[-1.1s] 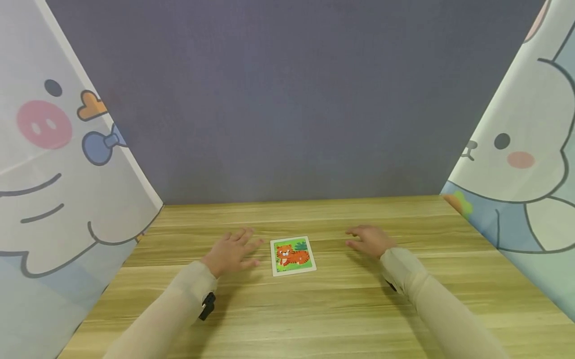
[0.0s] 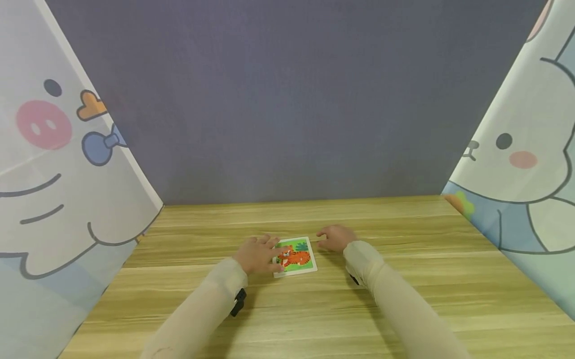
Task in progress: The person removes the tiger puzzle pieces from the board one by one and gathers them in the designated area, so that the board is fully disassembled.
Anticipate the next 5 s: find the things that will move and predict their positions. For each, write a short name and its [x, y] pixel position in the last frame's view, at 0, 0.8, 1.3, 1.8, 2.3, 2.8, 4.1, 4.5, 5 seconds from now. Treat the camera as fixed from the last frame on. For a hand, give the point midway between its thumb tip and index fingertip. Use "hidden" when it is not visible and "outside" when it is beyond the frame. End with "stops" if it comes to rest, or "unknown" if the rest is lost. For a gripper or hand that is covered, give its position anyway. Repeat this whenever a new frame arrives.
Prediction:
green puzzle piece with teal leaves: [302, 245] [302, 245] [302, 244] [302, 246] [301, 250] [302, 251] [303, 247] [308, 245] [321, 242]
right hand: [317, 246] [306, 247] [302, 249] [303, 250] [303, 255] [305, 257] [304, 247] [311, 244] [325, 242]

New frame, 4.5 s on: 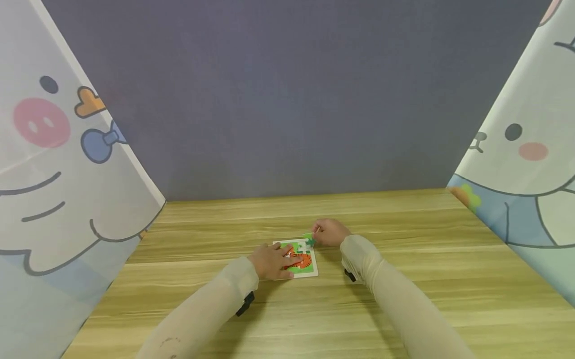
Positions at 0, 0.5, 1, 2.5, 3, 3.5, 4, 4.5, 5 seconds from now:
green puzzle piece with teal leaves: [310, 240] [323, 237] [336, 237] [353, 232] [361, 230] [365, 232] [367, 232] [366, 236] [365, 237]
right hand: [313, 240] [327, 237] [341, 238] [357, 230] [366, 230] [371, 231] [374, 233] [374, 235] [373, 238]

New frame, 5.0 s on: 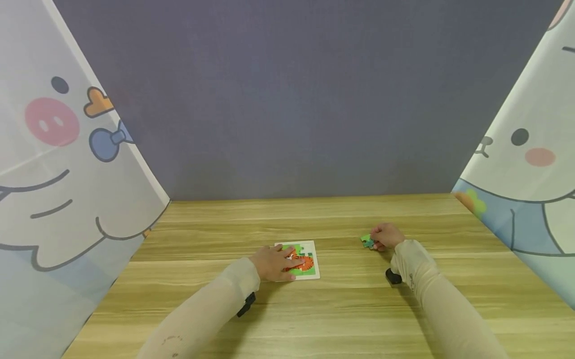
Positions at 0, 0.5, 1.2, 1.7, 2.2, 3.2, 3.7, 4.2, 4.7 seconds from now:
right hand: [375, 241] [375, 244] [361, 231] [344, 236] [328, 246] [313, 262] [309, 265] stops

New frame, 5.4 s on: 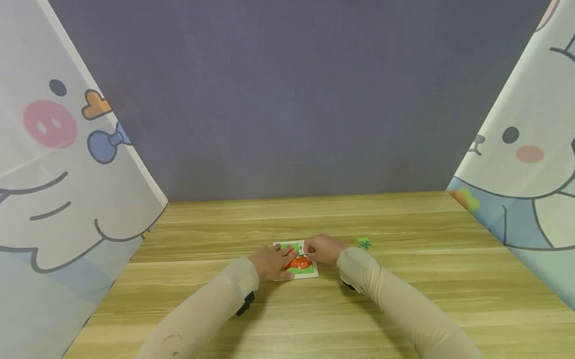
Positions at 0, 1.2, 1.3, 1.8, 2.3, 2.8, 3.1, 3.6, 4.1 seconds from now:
mostly orange puzzle piece: [305, 258] [314, 249] [317, 249] [327, 246] [340, 239] [345, 240] [351, 242] [358, 246] [362, 252]
right hand: [307, 263] [317, 250] [320, 249] [328, 244] [340, 237] [347, 238] [354, 238] [362, 243] [367, 250]

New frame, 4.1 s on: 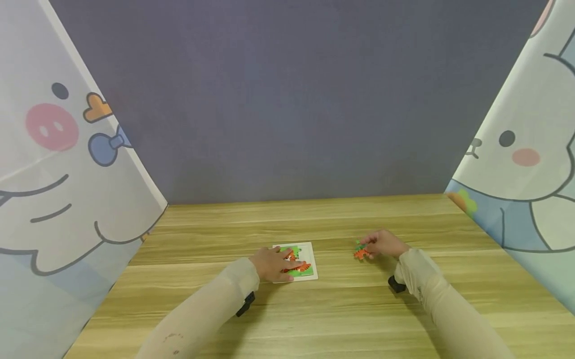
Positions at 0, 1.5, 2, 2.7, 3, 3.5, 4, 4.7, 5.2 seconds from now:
mostly orange puzzle piece: [361, 254] [369, 261] stops
right hand: [366, 252] [375, 259] [377, 260] [376, 260] [363, 260] [341, 264] [319, 267] [310, 268] [307, 274]

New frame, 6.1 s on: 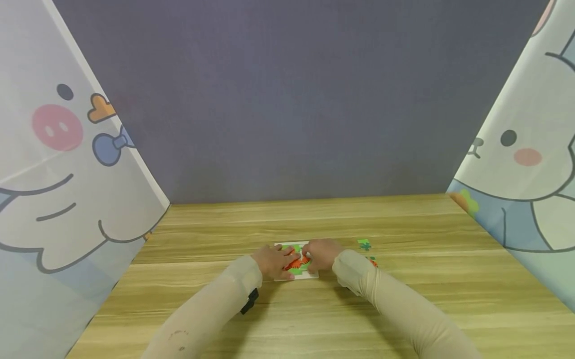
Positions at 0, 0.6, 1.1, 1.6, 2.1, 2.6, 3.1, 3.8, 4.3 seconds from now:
orange and green corner puzzle piece: [305, 263] [308, 262] [309, 263] [311, 263] [316, 261] [320, 256] [327, 256] [342, 257] [357, 255]
right hand: [306, 271] [310, 268] [311, 270] [312, 270] [313, 262] [318, 256] [325, 256] [344, 259] [360, 258]

